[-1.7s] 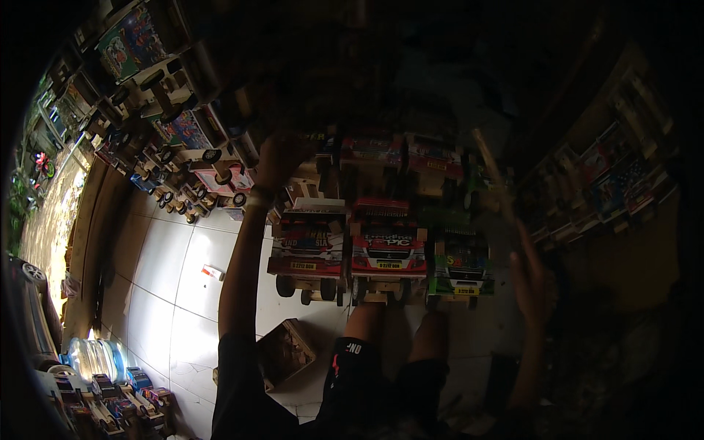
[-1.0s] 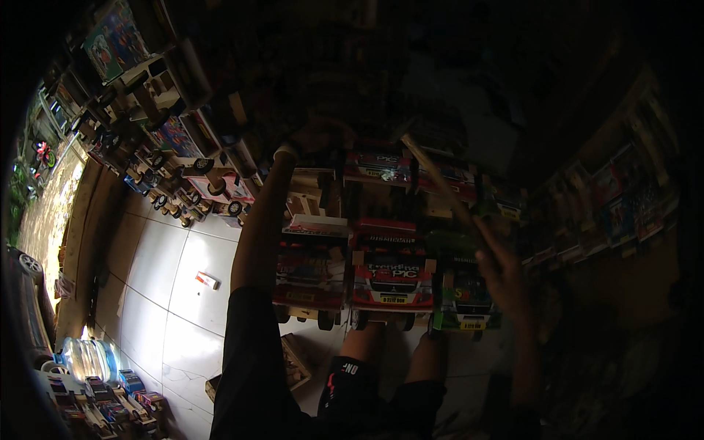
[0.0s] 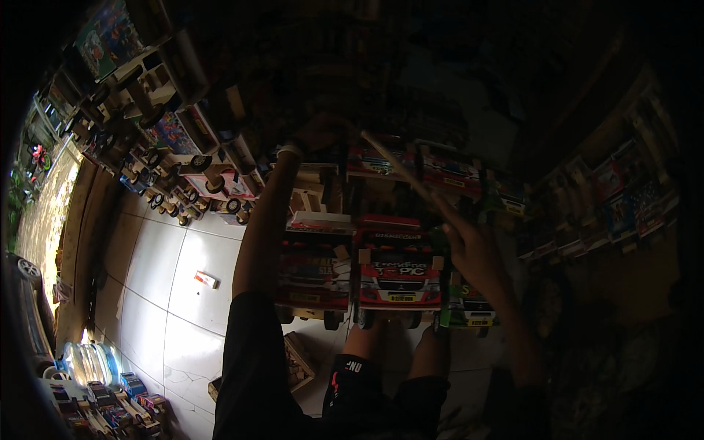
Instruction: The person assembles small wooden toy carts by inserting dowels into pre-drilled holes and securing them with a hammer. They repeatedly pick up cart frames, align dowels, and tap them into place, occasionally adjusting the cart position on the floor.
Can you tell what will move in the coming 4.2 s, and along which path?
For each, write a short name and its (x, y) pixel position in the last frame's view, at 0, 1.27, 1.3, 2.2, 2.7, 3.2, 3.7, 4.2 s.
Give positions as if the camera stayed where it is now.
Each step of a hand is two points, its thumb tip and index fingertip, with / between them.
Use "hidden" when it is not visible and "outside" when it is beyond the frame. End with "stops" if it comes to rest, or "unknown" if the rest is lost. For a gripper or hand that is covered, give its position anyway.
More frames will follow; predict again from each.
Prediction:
wooden-handled hammer: (412, 183) (418, 170) (416, 164) (420, 176) (412, 186) (414, 168) (546, 204) (597, 310)
left hand: (349, 135)/(354, 132) (349, 137)/(357, 131) (349, 137)/(357, 132) (351, 135)/(357, 134) (351, 134)/(360, 134) (349, 135)/(357, 134) (270, 141)/(276, 124) (287, 359)/(287, 359)
right hand: (447, 230)/(437, 196) (458, 220)/(443, 185) (459, 219)/(444, 183) (463, 226)/(447, 189) (455, 222)/(442, 190) (454, 222)/(439, 188) (548, 281)/(556, 247) (574, 351)/(589, 332)

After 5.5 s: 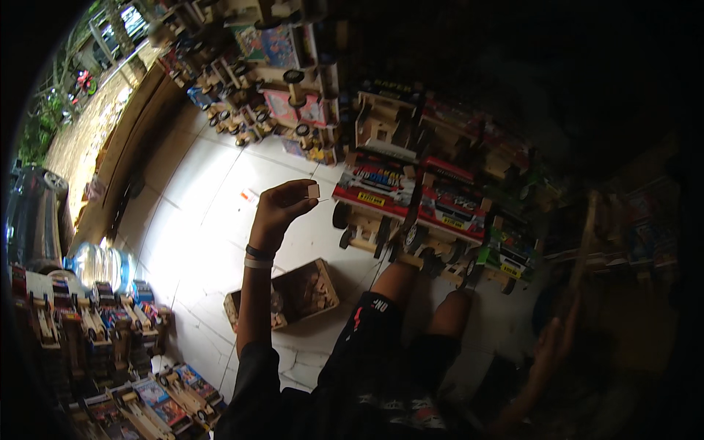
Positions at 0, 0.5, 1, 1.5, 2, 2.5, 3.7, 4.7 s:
wooden-handled hammer: (583, 258) (517, 156) (462, 110) (427, 105) (437, 94) (421, 105) (417, 94) (417, 102)
left hand: (314, 201)/(313, 184) (363, 82)/(367, 75) (352, 87)/(361, 79) (360, 85)/(361, 79) (359, 84)/(366, 78) (361, 85)/(368, 78) (360, 83)/(368, 76) (360, 83)/(360, 71)
right hand: (558, 317)/(574, 298) (529, 232)/(536, 201) (490, 163)/(487, 133) (451, 143)/(447, 113) (457, 135)/(455, 105) (448, 142)/(442, 112) (451, 138)/(441, 104) (447, 136)/(436, 103)

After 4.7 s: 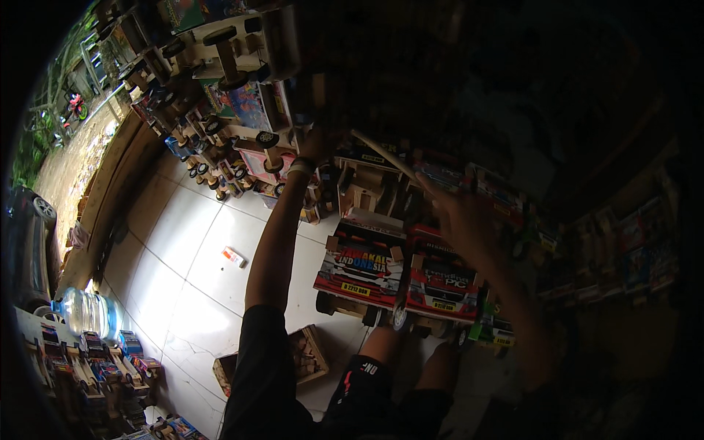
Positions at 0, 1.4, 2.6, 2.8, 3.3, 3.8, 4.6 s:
wooden-handled hammer: (404, 168) (413, 157) (533, 244) (568, 282) (585, 297) (576, 289) (543, 258)
left hand: (341, 137)/(341, 123) (344, 136)/(346, 123) (354, 128)/(360, 116) (282, 236)/(281, 222) (289, 337)/(288, 338) (299, 344)/(293, 342) (335, 180)/(336, 168)
right hand: (437, 206)/(425, 170) (440, 213)/(431, 180) (538, 320)/(551, 285) (554, 351)/(570, 317) (565, 360)/(582, 333) (558, 361)/(575, 333) (545, 340)/(554, 307)

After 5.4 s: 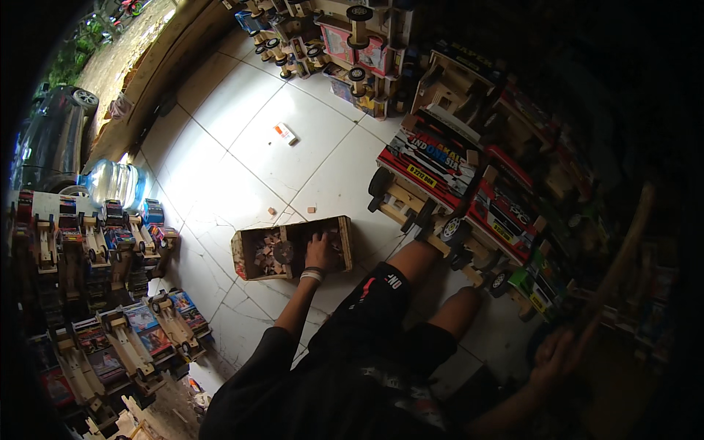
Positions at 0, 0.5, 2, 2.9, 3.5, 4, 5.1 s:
wooden-handled hammer: (616, 267) (611, 269) (590, 270) (544, 150) (495, 102) stops
left hand: (334, 247)/(329, 237) (318, 245)/(318, 241) (379, 118)/(375, 102) (433, 40)/(439, 38) stops
right hand: (576, 332)/(594, 310) (567, 335)/(589, 313) (554, 349)/(578, 319) (558, 221)/(567, 184) (515, 150)/(520, 114) (506, 150)/(512, 111) (512, 143)/(518, 106)

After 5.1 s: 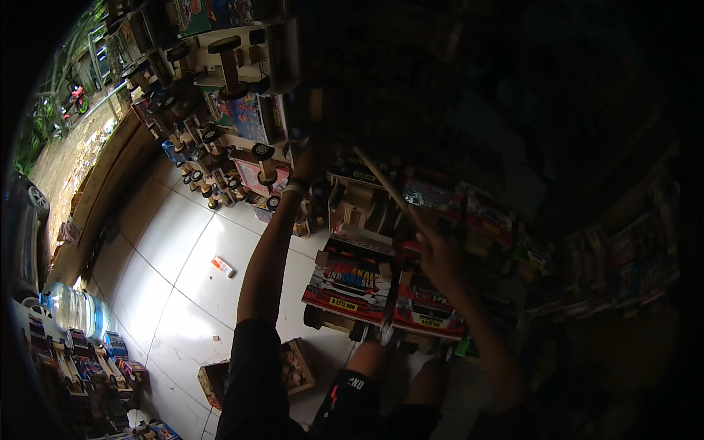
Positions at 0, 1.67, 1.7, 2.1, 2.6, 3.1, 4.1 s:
wooden-handled hammer: (398, 198) (535, 298) (537, 328) outside (421, 439) stops
left hand: (338, 153)/(340, 145) (316, 159)/(322, 146) (311, 162)/(318, 147) (255, 270)/(260, 257) (269, 341)/(275, 337) (305, 383)/(305, 361) (294, 386)/(299, 368)
right hand: (421, 235)/(417, 202) (508, 346)/(528, 330) (508, 372)/(524, 359) outside outside outside outside

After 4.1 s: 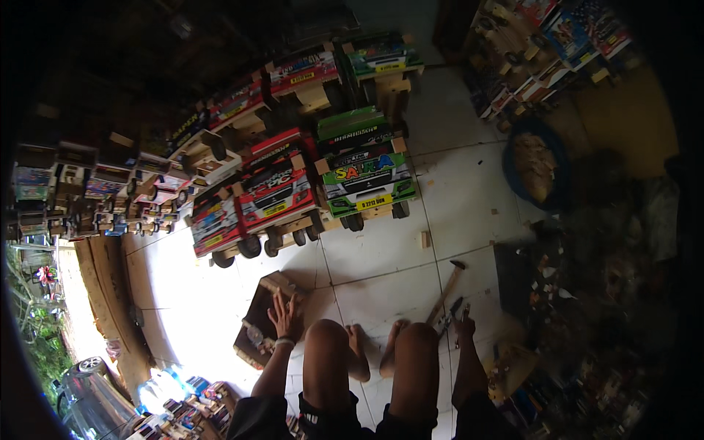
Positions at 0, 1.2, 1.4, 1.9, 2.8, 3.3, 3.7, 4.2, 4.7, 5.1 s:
small metal stapler-like tool: (465, 313) (427, 166) (421, 163) (415, 162) (425, 159) (349, 179) (347, 178) (338, 166) (316, 195) (314, 190)
left hand: (300, 313)/(294, 296) (383, 177)/(400, 154) (394, 174)/(414, 159) (391, 178)/(412, 162) (355, 162)/(362, 151) (339, 189)/(342, 185) (341, 190)/(340, 184) (322, 178)/(324, 167) (328, 230)/(316, 174) (334, 232)/(320, 172)
right hand: (451, 317)/(462, 315) (449, 231)/(448, 206) (447, 223)/(444, 204) (446, 220)/(444, 203) (443, 224)/(448, 203) (381, 227)/(389, 218) (372, 221)/(390, 213) (373, 213)/(379, 191) (363, 239)/(366, 220) (359, 230)/(364, 213)

